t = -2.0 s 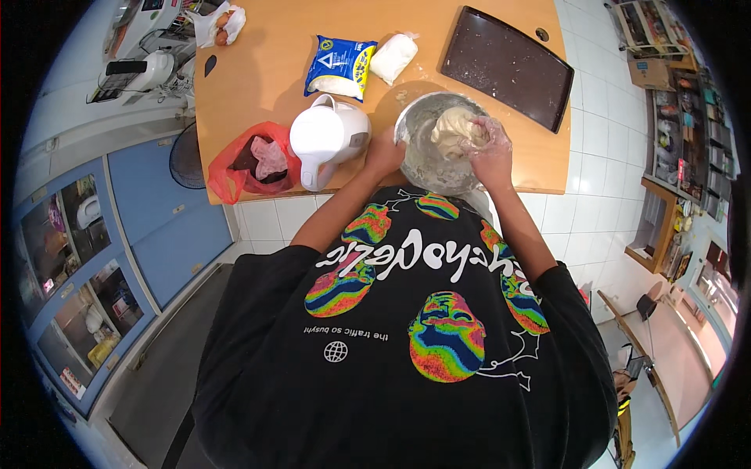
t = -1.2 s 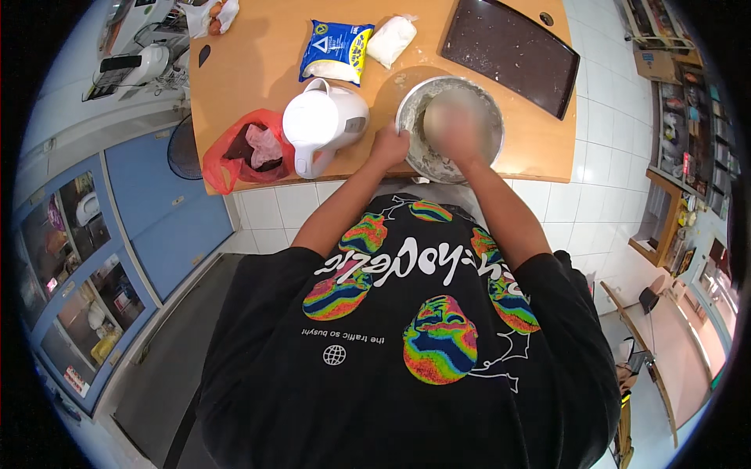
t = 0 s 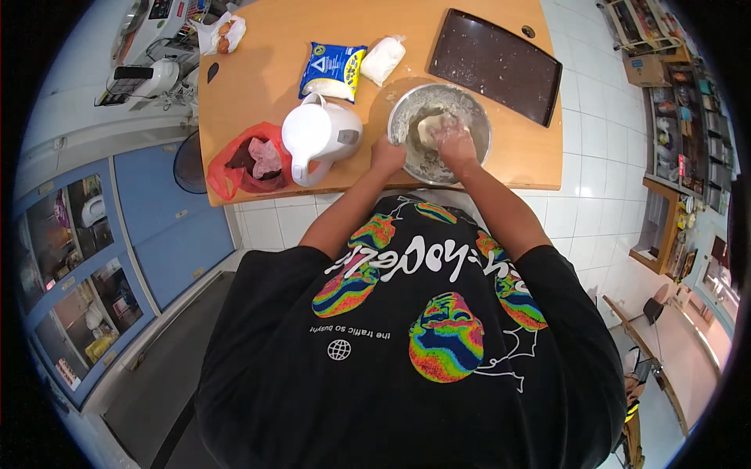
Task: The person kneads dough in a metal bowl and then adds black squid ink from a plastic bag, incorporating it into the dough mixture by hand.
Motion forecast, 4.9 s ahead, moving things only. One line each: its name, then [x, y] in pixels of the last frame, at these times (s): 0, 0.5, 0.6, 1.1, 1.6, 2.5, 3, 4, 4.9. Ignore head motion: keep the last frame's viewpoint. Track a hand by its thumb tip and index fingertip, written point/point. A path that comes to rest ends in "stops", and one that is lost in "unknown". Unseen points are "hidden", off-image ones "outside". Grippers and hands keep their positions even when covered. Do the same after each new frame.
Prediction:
metal mixing bowl: [439, 134] [441, 129] [439, 129] [439, 127] [438, 126] [445, 117] [455, 130] [451, 131] [443, 127]
right hand: [441, 142]/[435, 127] [433, 161]/[437, 130] [431, 156]/[433, 126] [432, 123]/[437, 106] [419, 126]/[426, 119] [440, 123]/[427, 101] [450, 138]/[445, 118] [454, 160]/[441, 140] [439, 145]/[424, 131]

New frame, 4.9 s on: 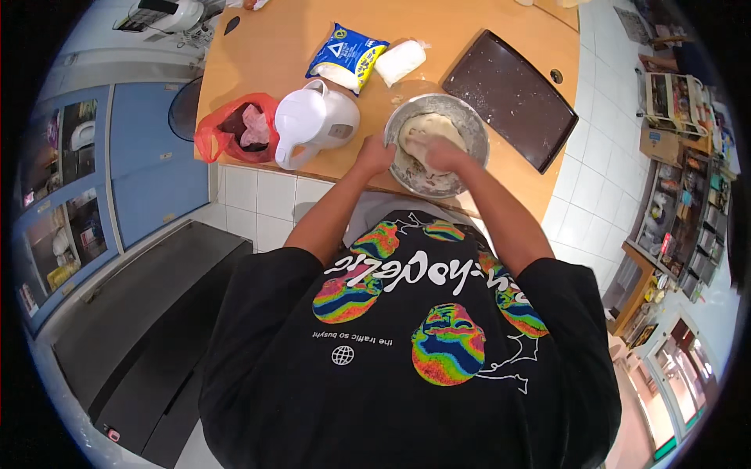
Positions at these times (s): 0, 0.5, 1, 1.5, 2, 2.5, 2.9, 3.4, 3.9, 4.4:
black plastic bag: [237, 125] [237, 125] [237, 125] [237, 125] [237, 125] [237, 125] [237, 125] [237, 125] [242, 136] [251, 143]
left hand: [392, 149]/[395, 136] [395, 142]/[393, 130] [391, 145]/[387, 130] [394, 145]/[390, 131] [385, 171]/[378, 160] [270, 173]/[265, 165] [213, 145]/[200, 132] [185, 153]/[179, 132] [187, 148]/[182, 128] [204, 146]/[198, 129]
right hand: [429, 159]/[419, 141] [448, 177]/[432, 164] [428, 177]/[414, 152] [438, 180]/[433, 163] [433, 165]/[429, 154] [375, 133]/[372, 122] [243, 136]/[242, 131] [239, 135]/[241, 126] [254, 119]/[260, 118] [259, 129]/[266, 125]

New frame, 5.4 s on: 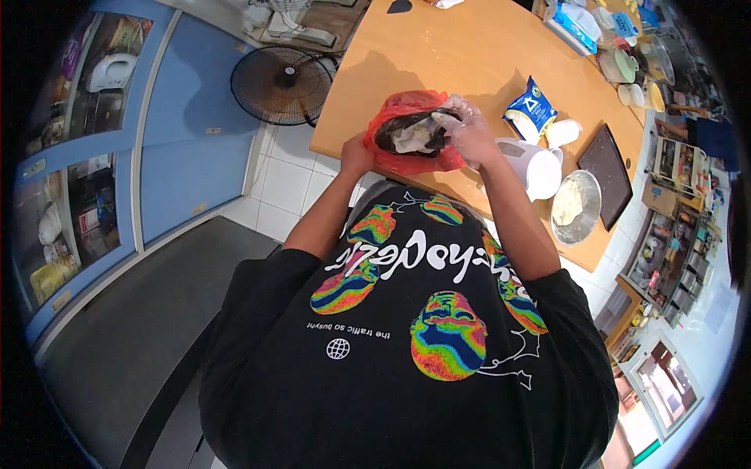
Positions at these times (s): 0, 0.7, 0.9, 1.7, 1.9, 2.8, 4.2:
red plastic bag: [413, 134] [414, 135] [419, 129] [423, 112] [423, 86] [418, 79] [409, 102]
black plastic bag: [411, 134] [417, 113] [423, 104] [423, 111] [424, 100] [439, 144] [429, 135]
clear plastic bag with pale yellow contents: [417, 135] [410, 106] [418, 96] [431, 77] [429, 75] [450, 136] [443, 122]
left hand: [376, 141]/[374, 138] [388, 144]/[365, 121] [396, 144]/[371, 125] [397, 117]/[411, 113] [395, 111]/[410, 100] [372, 87]/[396, 84] [379, 100]/[382, 95]
right hand: [435, 118]/[439, 120] [450, 106]/[443, 103] [453, 105]/[447, 100] [476, 107]/[462, 100] [475, 104]/[459, 97] [503, 129]/[487, 119] [454, 102]/[462, 100]

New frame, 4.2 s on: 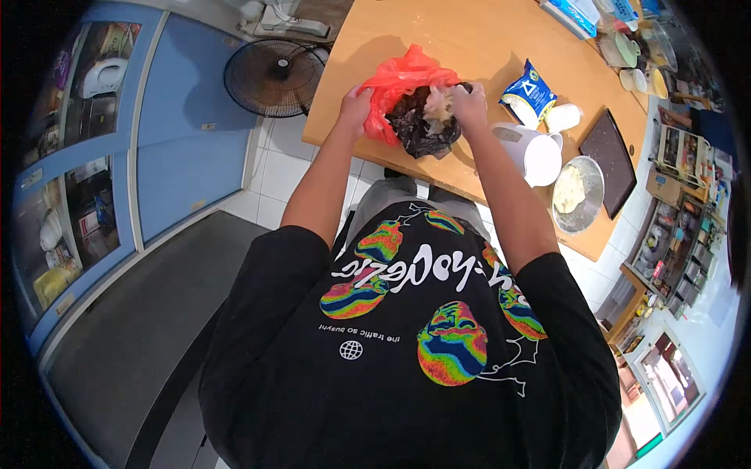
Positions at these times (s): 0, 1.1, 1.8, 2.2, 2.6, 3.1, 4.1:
red plastic bag: [402, 88] [435, 70] [416, 93] [404, 91] [370, 78] stops
black plastic bag: [425, 122] [432, 133] [555, 123] [626, 197] [597, 231] [551, 222] [529, 189]
white electric kettle: [529, 155] [529, 155] [529, 155] [529, 155] [529, 155] [529, 155] [484, 110]
left hand: [372, 87]/[375, 83] [396, 73]/[392, 75] [387, 98]/[354, 79] [398, 133]/[363, 111] [437, 165]/[413, 142] [492, 189]/[483, 167] [471, 126]/[463, 126]
right hand: [449, 87]/[458, 85] [467, 114]/[464, 106] [613, 135]/[620, 122] [662, 219]/[667, 213] [620, 231]/[625, 228] [573, 219]/[575, 216] [547, 179]/[547, 181]

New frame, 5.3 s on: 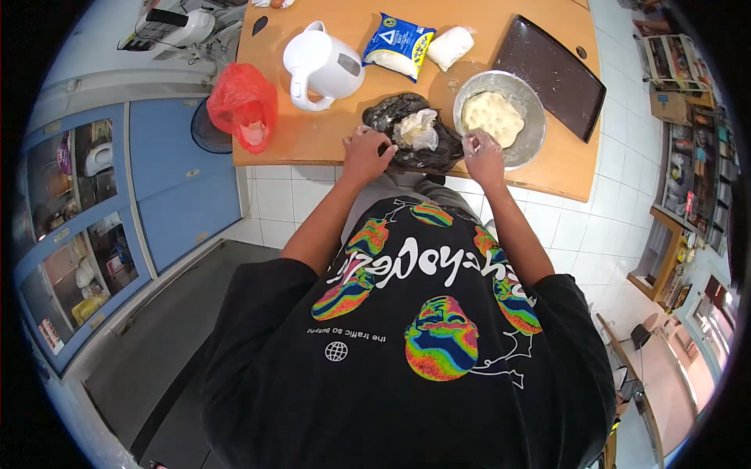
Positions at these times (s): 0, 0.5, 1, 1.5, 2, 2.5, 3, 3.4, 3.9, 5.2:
left hand: [394, 149]/[387, 145] [395, 143]/[391, 134] [390, 145]/[387, 136] [391, 149]/[388, 141] [388, 150]/[385, 142] [384, 148]/[381, 141] [382, 151]/[380, 143] [387, 148]/[385, 140] [404, 152]/[400, 142] [406, 142]/[397, 127]
right hand: [467, 140]/[469, 136] [464, 110]/[470, 92] [445, 91]/[446, 78] [446, 94]/[445, 85] [446, 89]/[450, 83] [450, 83]/[451, 82] [452, 76]/[453, 74] [481, 60]/[482, 56] [507, 118]/[505, 108] [431, 136]/[423, 125]

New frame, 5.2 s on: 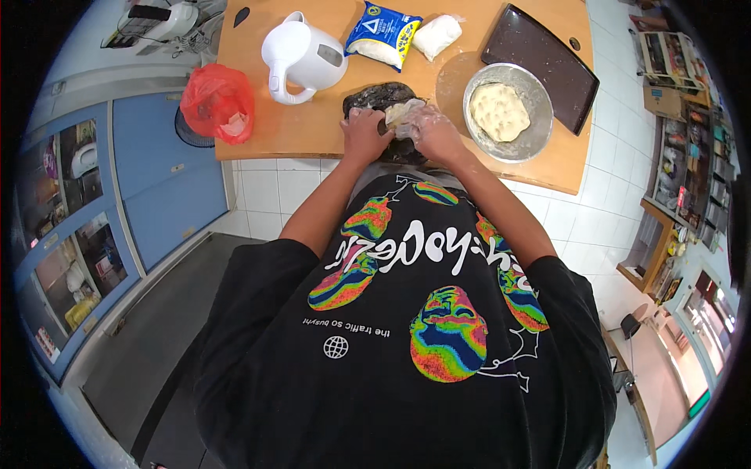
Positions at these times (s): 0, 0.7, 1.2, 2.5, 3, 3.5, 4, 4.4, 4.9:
clear plastic bag with pale yellow contents: [402, 116] [406, 121] [403, 121] [391, 117] [392, 114] [392, 116] [394, 116] [396, 120] [415, 107]
left hand: [390, 134]/[382, 119] [379, 120]/[379, 103] [376, 92]/[377, 93] [362, 140]/[357, 136] [364, 135]/[364, 131] [361, 118]/[360, 114] [370, 111]/[368, 106] [373, 99]/[372, 93] [384, 116]/[389, 106]
right hand: [416, 128]/[408, 117] [427, 137]/[428, 130] [437, 145]/[438, 137] [427, 72]/[432, 69] [426, 95]/[432, 93] [429, 90]/[432, 84] [417, 130]/[417, 111] [405, 125]/[403, 108] [434, 97]/[424, 92]

